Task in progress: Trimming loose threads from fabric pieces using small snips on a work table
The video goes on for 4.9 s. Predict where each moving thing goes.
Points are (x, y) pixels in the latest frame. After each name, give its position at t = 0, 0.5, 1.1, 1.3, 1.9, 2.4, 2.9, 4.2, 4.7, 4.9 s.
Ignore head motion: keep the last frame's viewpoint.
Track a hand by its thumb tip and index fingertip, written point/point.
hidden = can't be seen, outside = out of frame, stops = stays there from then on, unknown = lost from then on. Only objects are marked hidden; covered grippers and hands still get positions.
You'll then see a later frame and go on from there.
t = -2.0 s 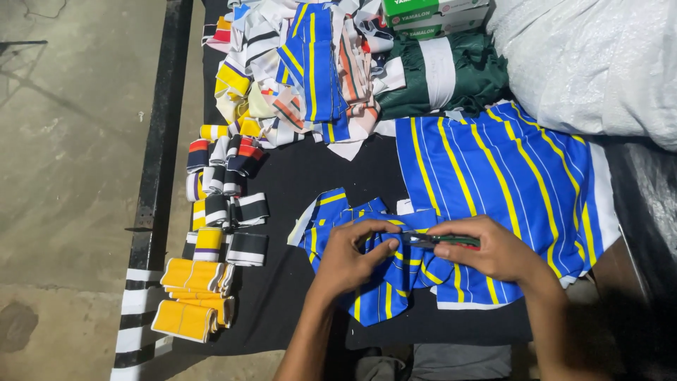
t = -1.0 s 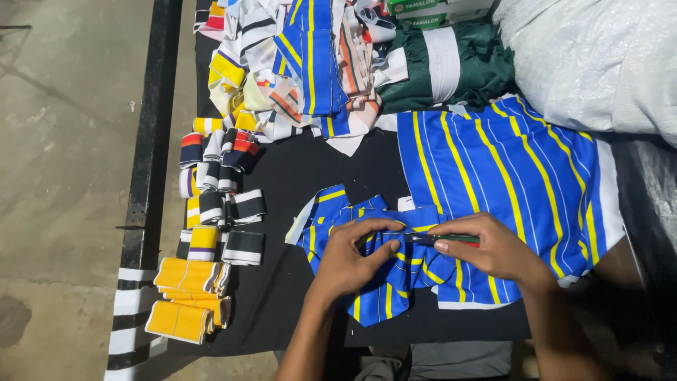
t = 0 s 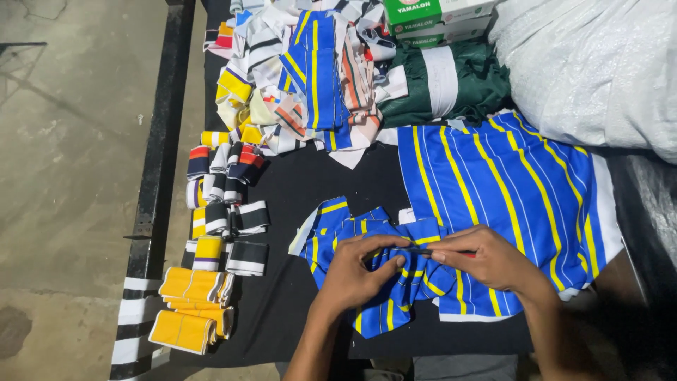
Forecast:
small red and green thread snips: (437, 252) (437, 253) (437, 253) (436, 254) (435, 256) (437, 257) (435, 258) (449, 228) (452, 239) (439, 246)
left hand: (402, 259)/(411, 239) (406, 259)/(410, 243) (408, 262)/(416, 242) (408, 264)/(416, 242) (411, 267)/(419, 249) (416, 270)/(424, 250) (413, 270)/(422, 248) (387, 247)/(377, 240) (402, 256)/(405, 240) (405, 256)/(404, 243)

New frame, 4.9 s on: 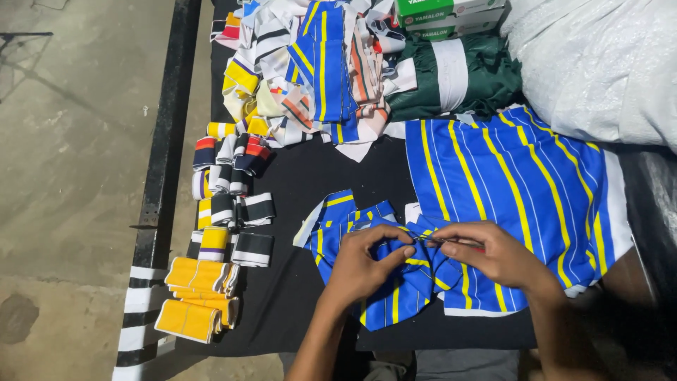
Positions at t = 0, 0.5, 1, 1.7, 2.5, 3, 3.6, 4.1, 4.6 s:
left hand: (412, 250)/(412, 237) (409, 251)/(411, 228) (411, 251)/(415, 228) (412, 252)/(418, 230) (415, 253)/(421, 231) (416, 254)/(423, 230) (419, 255)/(428, 231) (423, 260)/(430, 234) (421, 263)/(429, 237)

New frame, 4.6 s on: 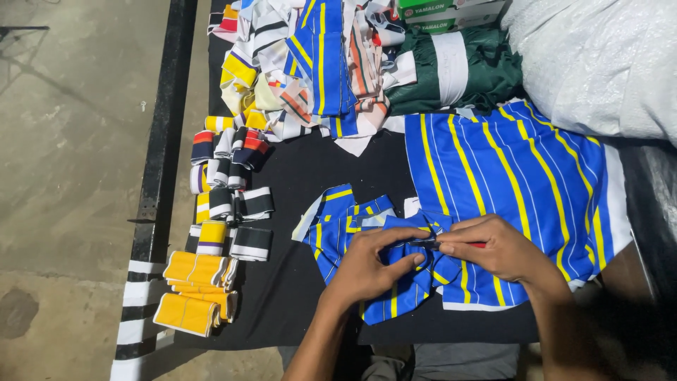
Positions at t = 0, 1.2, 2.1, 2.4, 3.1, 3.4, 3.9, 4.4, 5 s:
small red and green thread snips: (444, 243) (459, 248) (475, 230) (471, 226) (468, 225) (467, 233) (527, 197) (606, 199) (448, 238)
left hand: (420, 257)/(429, 231) (414, 254)/(423, 229) (399, 255)/(392, 237) (386, 239)/(375, 243) (418, 259)/(417, 238) (405, 242)/(418, 246) (386, 224)/(386, 214) (382, 220)/(378, 206) (405, 240)/(404, 221)
right hand: (441, 246)/(423, 243) (458, 253)/(442, 244) (452, 254)/(448, 244) (444, 252)/(431, 229) (443, 239)/(431, 230) (442, 258)/(433, 237) (497, 210)/(499, 193) (562, 202)/(594, 191) (441, 236)/(420, 232)

